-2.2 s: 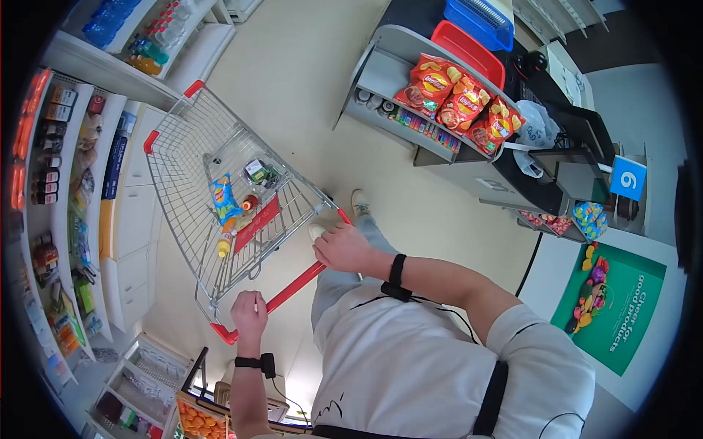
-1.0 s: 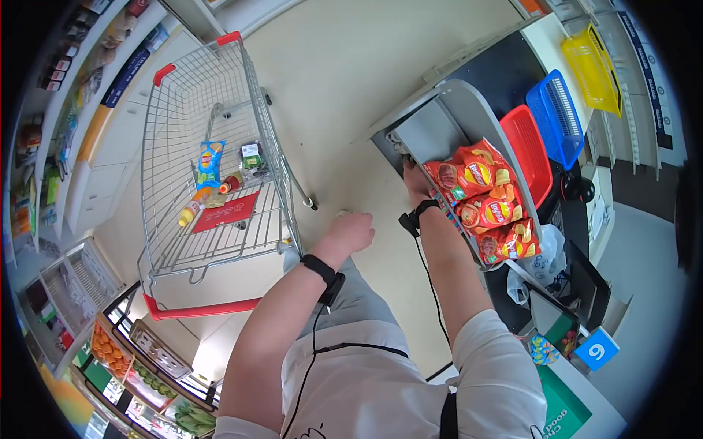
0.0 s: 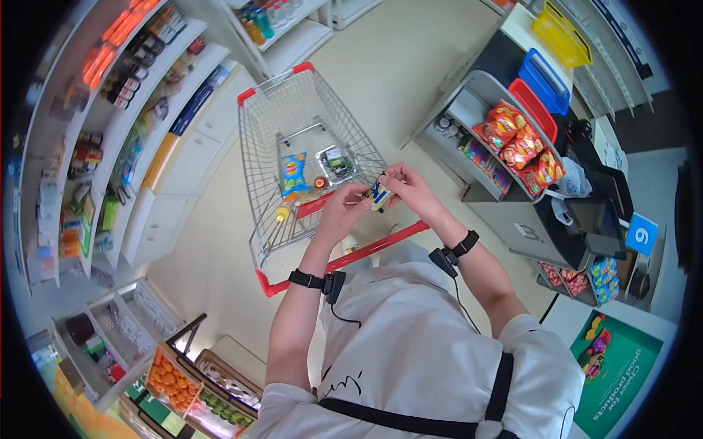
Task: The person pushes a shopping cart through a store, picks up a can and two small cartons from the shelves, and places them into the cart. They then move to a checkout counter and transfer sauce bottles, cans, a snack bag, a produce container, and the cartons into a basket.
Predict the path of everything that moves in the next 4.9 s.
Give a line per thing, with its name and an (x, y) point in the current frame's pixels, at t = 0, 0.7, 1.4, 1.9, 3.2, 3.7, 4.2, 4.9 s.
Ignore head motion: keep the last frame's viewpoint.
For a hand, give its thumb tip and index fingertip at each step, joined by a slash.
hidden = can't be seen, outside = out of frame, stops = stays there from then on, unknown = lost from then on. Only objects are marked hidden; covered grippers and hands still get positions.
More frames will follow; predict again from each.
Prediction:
shopping cart with red handle: (313, 173) (313, 173) (303, 163) (309, 160) (293, 133) (303, 90) (321, 59) (356, 30)
small dark container with silver lid: (380, 193) (305, 156) (289, 166) stops
left hand: (369, 204)/(367, 191) (292, 229)/(291, 224) (279, 250)/(280, 245) (291, 271)/(291, 267) (232, 212)/(231, 212) (226, 141)/(225, 142) (239, 87)/(238, 89) (280, 27)/(286, 28)
right hand: (383, 178)/(385, 179) (312, 166)/(311, 155) (308, 162)/(305, 158) (383, 222)/(389, 225) (336, 208)/(350, 219) (324, 145)/(335, 160) (327, 102)/(335, 115) (357, 52)/(361, 66)

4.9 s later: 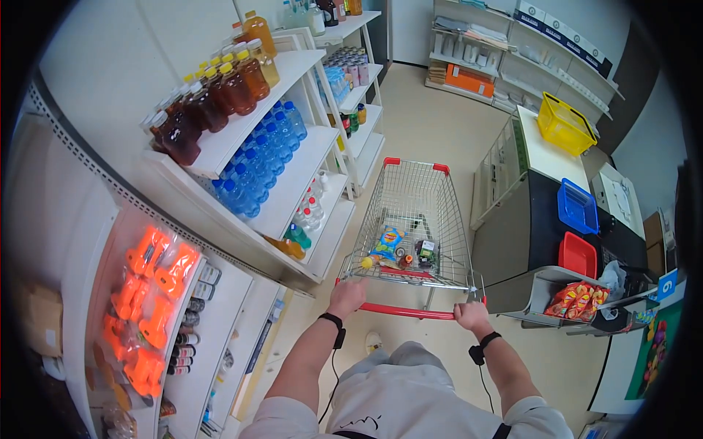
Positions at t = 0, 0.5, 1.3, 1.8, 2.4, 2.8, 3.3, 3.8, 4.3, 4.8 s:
shopping cart with red handle: (412, 235) (420, 214) (427, 167) (433, 140) (436, 120) (439, 106) (440, 95) (441, 89) stops
left hand: (360, 288)/(364, 284) (381, 251)/(380, 253) (408, 184)/(405, 188) (416, 141)/(413, 144) (421, 111)/(419, 114) (425, 95)/(423, 97) (427, 80)/(426, 80) (429, 76)/(430, 76) (397, 53)/(397, 53) (363, 52)/(355, 50)
right hand: (457, 306)/(460, 314) (470, 268)/(474, 278) (484, 191)/(487, 201) (481, 152)/(485, 160) (479, 123)/(483, 130) (477, 104)/(482, 111) (476, 90)/(479, 96) (475, 86)/(477, 90) (430, 66)/(428, 64) (380, 61)/(373, 58)

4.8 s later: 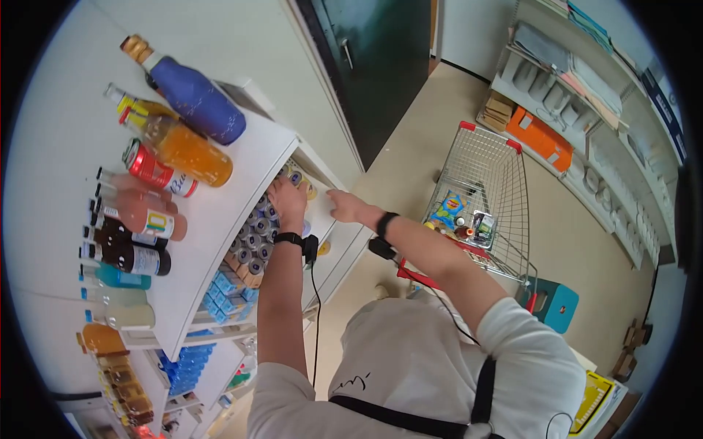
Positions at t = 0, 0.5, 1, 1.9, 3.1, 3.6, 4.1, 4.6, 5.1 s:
yellow drink can: (303, 184) (311, 187) (431, 203) (479, 210) (471, 213) hidden hidden hidden hidden
left hand: (302, 184)/(287, 180) (315, 191)/(301, 184) (437, 211)/(431, 196) (479, 222)/(478, 212) (471, 226)/(469, 227) (435, 256)/(436, 254) (362, 306)/(365, 301) (330, 314)/(332, 308) (315, 313)/(318, 307)
right hand: (334, 212)/(327, 192) (316, 203)/(311, 181) (429, 217)/(438, 196) (480, 217)/(484, 205) (489, 221)/(486, 210) (453, 254)/(449, 243) (400, 302)/(397, 286) (361, 314)/(351, 297) (352, 324)/(339, 309)

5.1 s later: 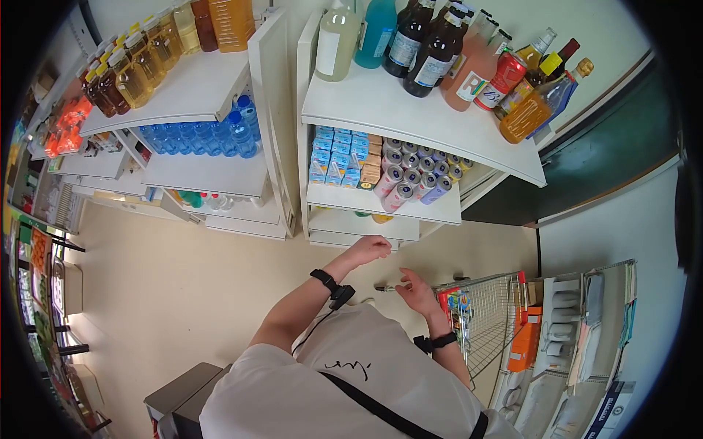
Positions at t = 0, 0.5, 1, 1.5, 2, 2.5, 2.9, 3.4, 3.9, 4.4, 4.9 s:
pink drink can: (398, 198) (398, 198) (398, 198) (398, 198) (397, 194) (394, 190) (395, 196) (429, 274) (476, 336) (456, 333) (443, 315)
left hand: (389, 251)/(389, 249) (371, 227)/(371, 220) (365, 226)/(365, 217) (368, 230)/(369, 225) (369, 234)/(370, 228) (369, 235)/(369, 228) (371, 234)/(371, 228) (425, 266)/(433, 258) (491, 338)/(501, 331) (481, 341)/(484, 336) (479, 324)/(478, 321)
right hand: (398, 287)/(403, 269) (396, 280)/(400, 261) (404, 246)/(409, 223) (405, 234)/(408, 211) (403, 214)/(408, 198) (397, 199)/(407, 191) (402, 209)/(414, 199) (448, 287)/(462, 275) (496, 341)/(506, 342) (492, 340)/(497, 342) (479, 319)/(485, 318)

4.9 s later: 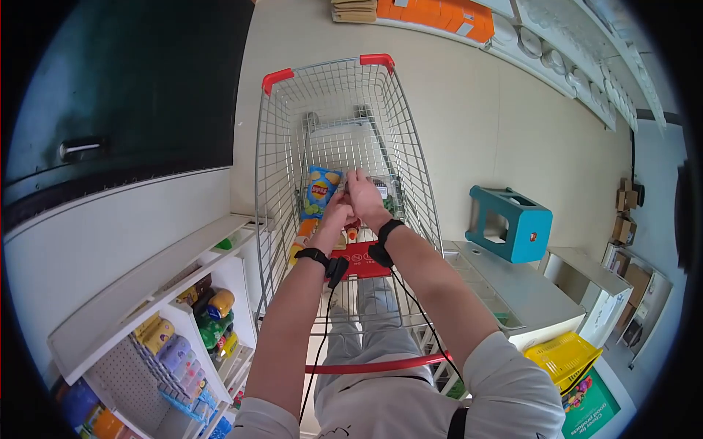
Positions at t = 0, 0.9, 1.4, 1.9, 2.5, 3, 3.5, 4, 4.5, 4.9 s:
shopping cart with red handle: (343, 192) (343, 192) (345, 241) (339, 268) (345, 320) (349, 352) (349, 357) (347, 364) (347, 369) (350, 377)
pink drink can: (349, 198) (356, 322) stops
left hand: (353, 210)/(353, 193) (296, 289)/(299, 284) (307, 365)/(303, 358) (308, 376)/(306, 372) (310, 395)/(310, 392) (317, 410)/(315, 408) (321, 406)/(321, 400) (322, 408)/(322, 401) (323, 410)/(322, 405) (322, 412)/(321, 407)
right hand: (348, 194)/(350, 177) (411, 228)/(407, 219) (418, 362)/(422, 355) (413, 363)/(418, 363) (400, 393)/(408, 384) (397, 404)/(405, 396) (397, 404)/(404, 399) (397, 408)/(403, 403) (396, 410)/(402, 405) (391, 413)/(397, 408)

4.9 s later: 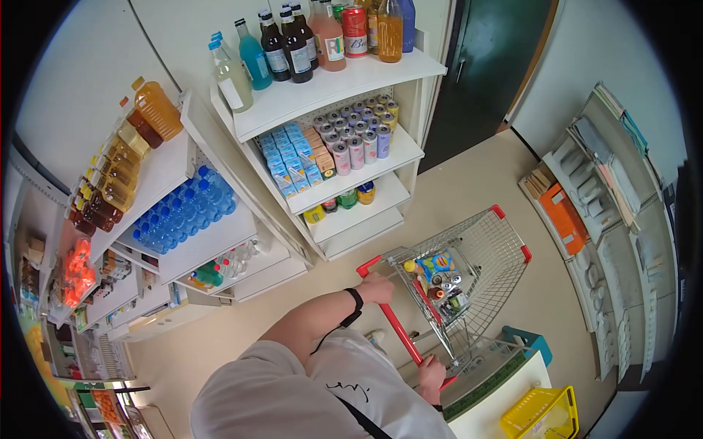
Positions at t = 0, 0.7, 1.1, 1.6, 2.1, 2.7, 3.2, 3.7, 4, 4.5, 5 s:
shopping cart with red handle: (455, 281) (446, 265) (434, 247) (416, 246) (415, 250) (421, 241) (418, 232) stops
small blue drink carton: (288, 189) (288, 189) (288, 189) (288, 189) (288, 189) (288, 189) (288, 189) (288, 189) (283, 179) (287, 183) (310, 195)
small blue drink carton: (301, 182) (301, 182) (301, 182) (301, 182) (301, 182) (301, 182) (301, 182) (301, 182) (300, 175) (306, 175) (359, 201)
left hand: (383, 298)/(381, 297) (385, 301)/(388, 299) (362, 288)/(369, 289) (364, 285)/(372, 285) (366, 283)/(373, 283) (352, 252)/(357, 250) (297, 206)/(295, 196) (290, 200)/(285, 187) (278, 183)/(272, 167) (280, 181)/(275, 166) (294, 188)/(294, 175)
right hand: (431, 356)/(429, 363) (417, 331)/(417, 334) (377, 287)/(378, 289) (377, 276)/(379, 278) (379, 276)/(378, 276) (372, 250)/(371, 248) (320, 196)/(316, 177) (319, 179)/(319, 162) (300, 178)/(294, 161) (303, 172)/(303, 158) (358, 199)/(364, 186)

